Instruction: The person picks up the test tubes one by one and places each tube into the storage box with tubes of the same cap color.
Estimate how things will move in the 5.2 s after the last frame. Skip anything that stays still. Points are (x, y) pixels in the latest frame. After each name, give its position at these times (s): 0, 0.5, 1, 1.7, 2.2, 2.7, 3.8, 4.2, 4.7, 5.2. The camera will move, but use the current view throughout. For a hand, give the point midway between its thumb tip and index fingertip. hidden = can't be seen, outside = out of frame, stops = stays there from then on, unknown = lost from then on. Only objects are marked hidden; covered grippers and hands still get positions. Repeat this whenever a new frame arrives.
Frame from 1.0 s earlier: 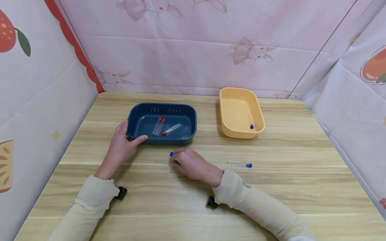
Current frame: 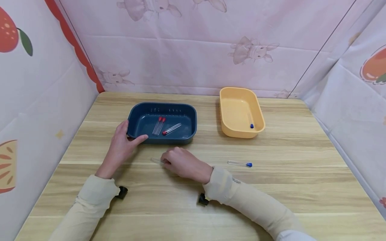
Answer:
clear test tube with red cap: (160, 163) (156, 164) (154, 166) (154, 166) (152, 168) (150, 168) (151, 167) (155, 158) (169, 132) (175, 118)
right hand: (160, 165) (154, 166) (150, 167) (150, 169) (148, 170) (147, 170) (147, 168) (151, 159) (165, 132) (171, 120)

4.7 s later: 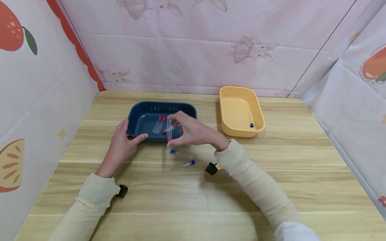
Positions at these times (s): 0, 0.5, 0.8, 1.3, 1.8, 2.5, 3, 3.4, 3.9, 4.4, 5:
clear test tube with red cap: (169, 131) (176, 117) (175, 118) (173, 118) (169, 119) stops
right hand: (165, 131) (171, 119) (171, 120) (169, 119) (166, 120) (166, 123) (166, 117) (168, 110) (179, 102) (198, 98) (225, 100)

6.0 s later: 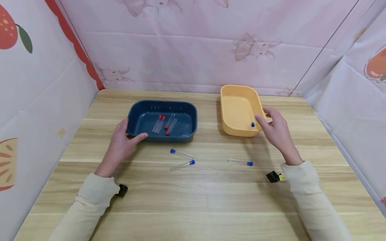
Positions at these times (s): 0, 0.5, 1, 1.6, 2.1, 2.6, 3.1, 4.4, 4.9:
yellow storage box: (242, 110) (242, 110) (243, 110) (240, 114) (238, 120) (239, 123) (241, 125) stops
right hand: (255, 112) (260, 119) (257, 121) (262, 121) (266, 121) (268, 119) (269, 117) (263, 109) (263, 108)

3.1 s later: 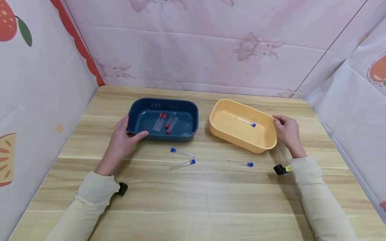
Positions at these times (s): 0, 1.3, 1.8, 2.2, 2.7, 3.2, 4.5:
right hand: (270, 118) (265, 110) (265, 109) (269, 115) (268, 126) (267, 131) (268, 129)

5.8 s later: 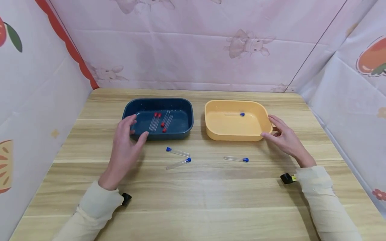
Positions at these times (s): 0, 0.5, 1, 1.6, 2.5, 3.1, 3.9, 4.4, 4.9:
clear test tube with blue cap: (179, 164) (179, 164) (179, 164) (181, 163) (198, 171) (198, 169) (200, 171) (200, 171) (208, 173)
left hand: (140, 124) (166, 143) (178, 157) (182, 162) (200, 166) (203, 164) (201, 172) (200, 171) (202, 174)

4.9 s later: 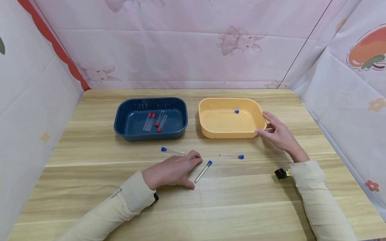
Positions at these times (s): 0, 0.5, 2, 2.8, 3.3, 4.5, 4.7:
clear test tube with blue cap: (203, 172) (216, 181) (211, 171) (210, 173) (224, 145) (231, 115) (233, 117)
left hand: (197, 173) (213, 174) (213, 171) (210, 174) (223, 145) (230, 119) (231, 119)

